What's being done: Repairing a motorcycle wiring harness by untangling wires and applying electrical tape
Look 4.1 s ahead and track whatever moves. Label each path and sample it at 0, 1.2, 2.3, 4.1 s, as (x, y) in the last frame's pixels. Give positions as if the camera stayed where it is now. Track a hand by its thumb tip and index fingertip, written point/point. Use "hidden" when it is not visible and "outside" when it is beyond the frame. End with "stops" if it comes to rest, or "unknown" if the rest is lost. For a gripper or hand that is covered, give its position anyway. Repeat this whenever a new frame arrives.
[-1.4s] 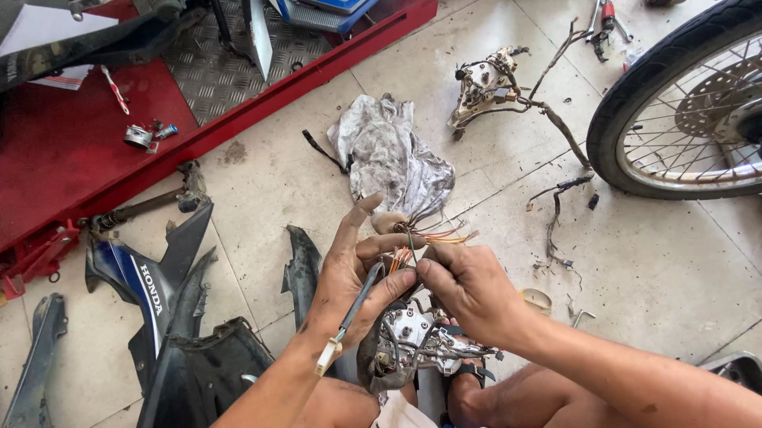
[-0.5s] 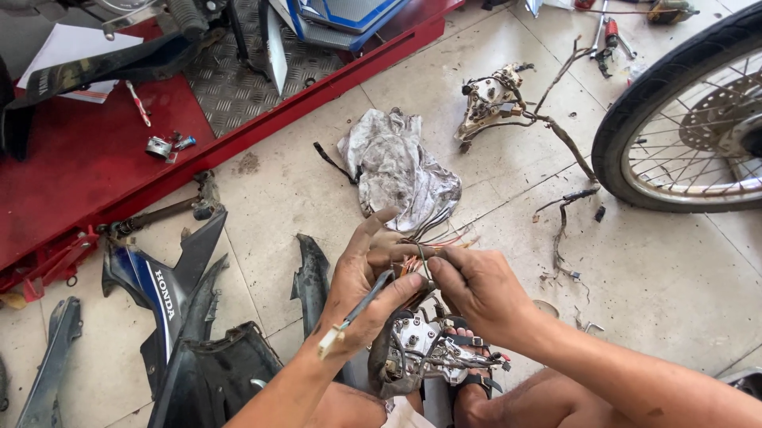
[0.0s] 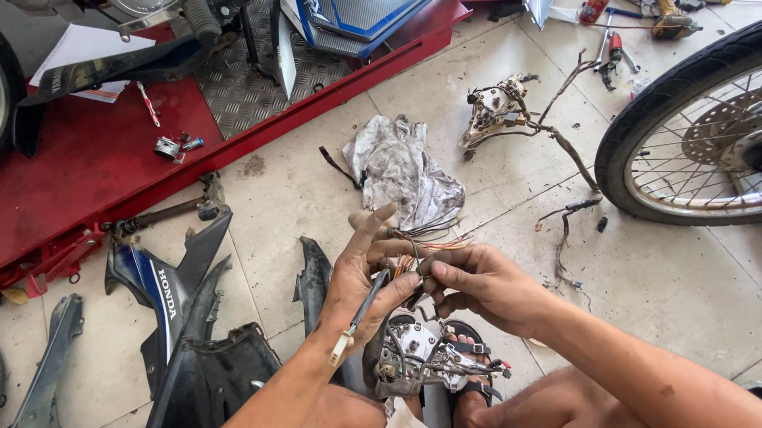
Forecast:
motorcycle wiring harness with white instrument housing: (402, 321) (385, 308) (420, 323) (409, 341)
left hand: (419, 278)/(392, 204) (400, 264)/(391, 216) (433, 277)/(421, 242) (383, 269)/(386, 259)
right hand: (434, 266)/(421, 277) (419, 277)/(416, 278) (420, 262)/(420, 259) (541, 345)/(542, 334)

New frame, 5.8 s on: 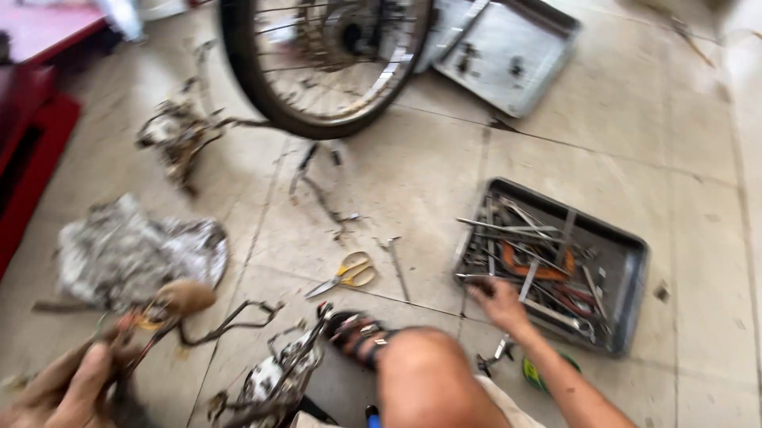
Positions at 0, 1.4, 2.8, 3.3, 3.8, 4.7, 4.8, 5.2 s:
motorcycle wiring harness with white instrument housing: (196, 345) (299, 295) hidden hidden (248, 260) (236, 235) (221, 229) (218, 242)
roll of black electrical tape: hidden hidden hidden hidden hidden hidden (321, 268) (253, 227)
left hand: (95, 359)/(108, 345) (270, 102)/(251, 91) unknown
right hand: (470, 292)/(470, 282) (242, 315)/(245, 300) (399, 345)/(371, 348) (327, 251)/(313, 239) (354, 264)/(353, 242) (342, 245)/(347, 244) (322, 273)/(331, 272) (265, 249)/(258, 220)

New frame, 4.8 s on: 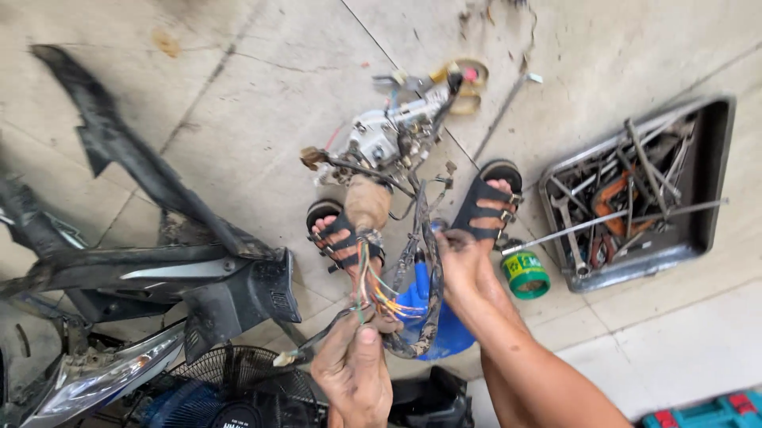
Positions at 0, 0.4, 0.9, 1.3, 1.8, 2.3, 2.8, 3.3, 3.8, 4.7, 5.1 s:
motorcycle wiring harness with white instrument housing: (387, 220) (392, 308) outside (439, 424) outside outside outside outside outside outside outside
roll of black electrical tape: (438, 228) (451, 346) outside outside outside outside outside outside outside outside outside
left hand: (373, 336)/(370, 310) (375, 349)/(374, 321) outside (431, 388)/(432, 365) outside unknown
right hand: (437, 240)/(444, 237) (451, 398)/(462, 342) outside outside outside unknown

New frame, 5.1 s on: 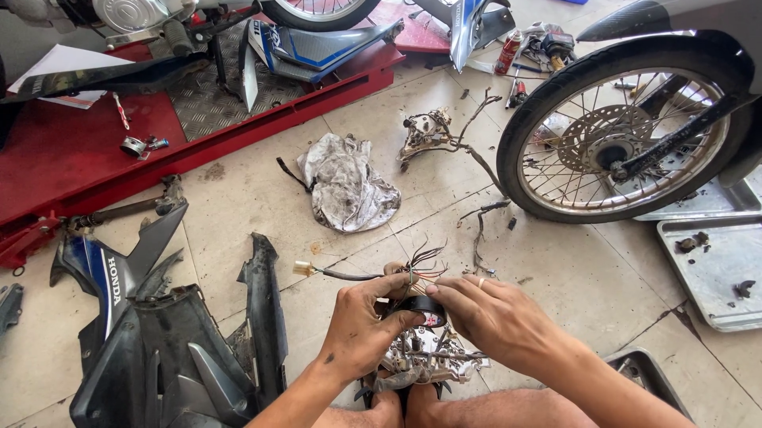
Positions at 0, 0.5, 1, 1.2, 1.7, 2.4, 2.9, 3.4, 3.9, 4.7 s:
motorcycle wiring harness with white instrument housing: (411, 336) (408, 333) (410, 336) (411, 335) (410, 338) (400, 328) (383, 315) (394, 330) (382, 314) (384, 312)
roll of black electrical tape: (421, 310) (417, 303) (420, 310) (421, 311) (425, 315) (445, 296) (440, 276) (430, 248) (425, 272) (423, 277)
left hand: (419, 323)/(417, 278) (412, 319)/(406, 274) (416, 324)/(412, 276) (417, 324)/(413, 277) (417, 327)/(417, 276) (411, 310)/(404, 262) (389, 272)/(397, 272) (397, 285)/(410, 292) (384, 276)/(390, 267) (386, 273)/(392, 265)
right hand: (444, 313)/(433, 282) (451, 310)/(428, 283) (443, 307)/(438, 289) (444, 311)/(439, 293) (452, 319)/(443, 305) (448, 329)/(442, 302) (458, 299)/(434, 266) (435, 274)/(425, 245) (421, 300)/(419, 270) (425, 304)/(425, 277)

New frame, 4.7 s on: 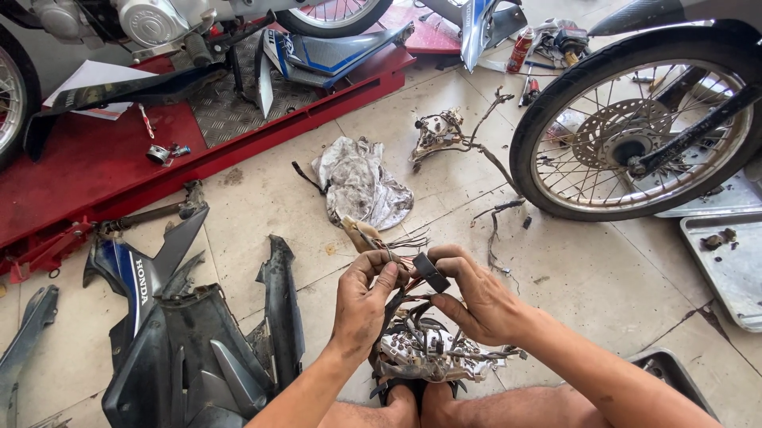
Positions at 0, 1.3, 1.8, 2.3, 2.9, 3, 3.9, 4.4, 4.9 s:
motorcycle wiring harness with white instrument housing: (393, 307) (401, 312) (403, 314) (401, 321) (403, 310) (404, 310) (402, 318) (410, 317) (409, 324)
roll of black electrical tape: (431, 272) (423, 275) (422, 273) (417, 280) (404, 267) (404, 267) (404, 275) (432, 278) (450, 294)
left hand: (394, 269)/(400, 261) (406, 285)/(409, 256) (410, 289)/(417, 260) (418, 298)/(423, 269) (417, 284)/(410, 263) (419, 286)/(408, 262) (425, 299)/(413, 292) (404, 286)/(414, 274) (427, 300)/(430, 284)
right hand: (433, 299)/(432, 271) (434, 298)/(420, 267) (427, 297)/(420, 271) (435, 293)/(419, 284) (423, 289)/(418, 271) (419, 290)/(415, 270) (420, 298)/(416, 266) (426, 282)/(425, 260) (441, 295)/(437, 265)

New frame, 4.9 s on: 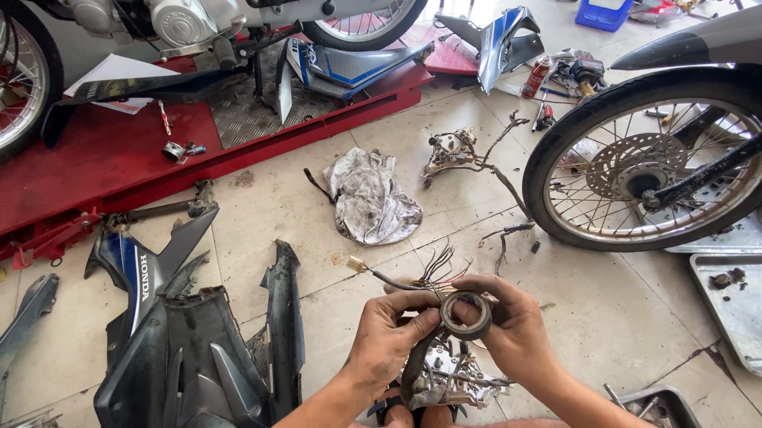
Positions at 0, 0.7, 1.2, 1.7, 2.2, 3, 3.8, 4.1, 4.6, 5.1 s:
motorcycle wiring harness with white instrument housing: (423, 341) (432, 340) (436, 334) (441, 335) (424, 348) (438, 346) (437, 341) stops
roll of black electrical tape: (466, 314) (472, 314) (453, 290) (439, 288) (445, 325) (483, 316) (477, 311) (478, 302) (449, 293) (442, 291)
left hand: (442, 319)/(446, 303) (443, 319)/(449, 284) (441, 320)/(453, 285) (437, 320)/(456, 283) (438, 317)/(434, 297) (460, 324)/(465, 291) (451, 320)/(458, 286) (452, 323)/(464, 291) (456, 322)/(463, 280) (430, 318)/(451, 275)
right hand: (456, 315)/(454, 284) (457, 353)/(455, 307) (459, 324)/(459, 277) (445, 321)/(443, 293) (455, 317)/(451, 298) (477, 311)/(474, 291) (472, 350)/(478, 315) (471, 338)/(480, 303) (454, 321)/(448, 294) (460, 316)/(454, 299)

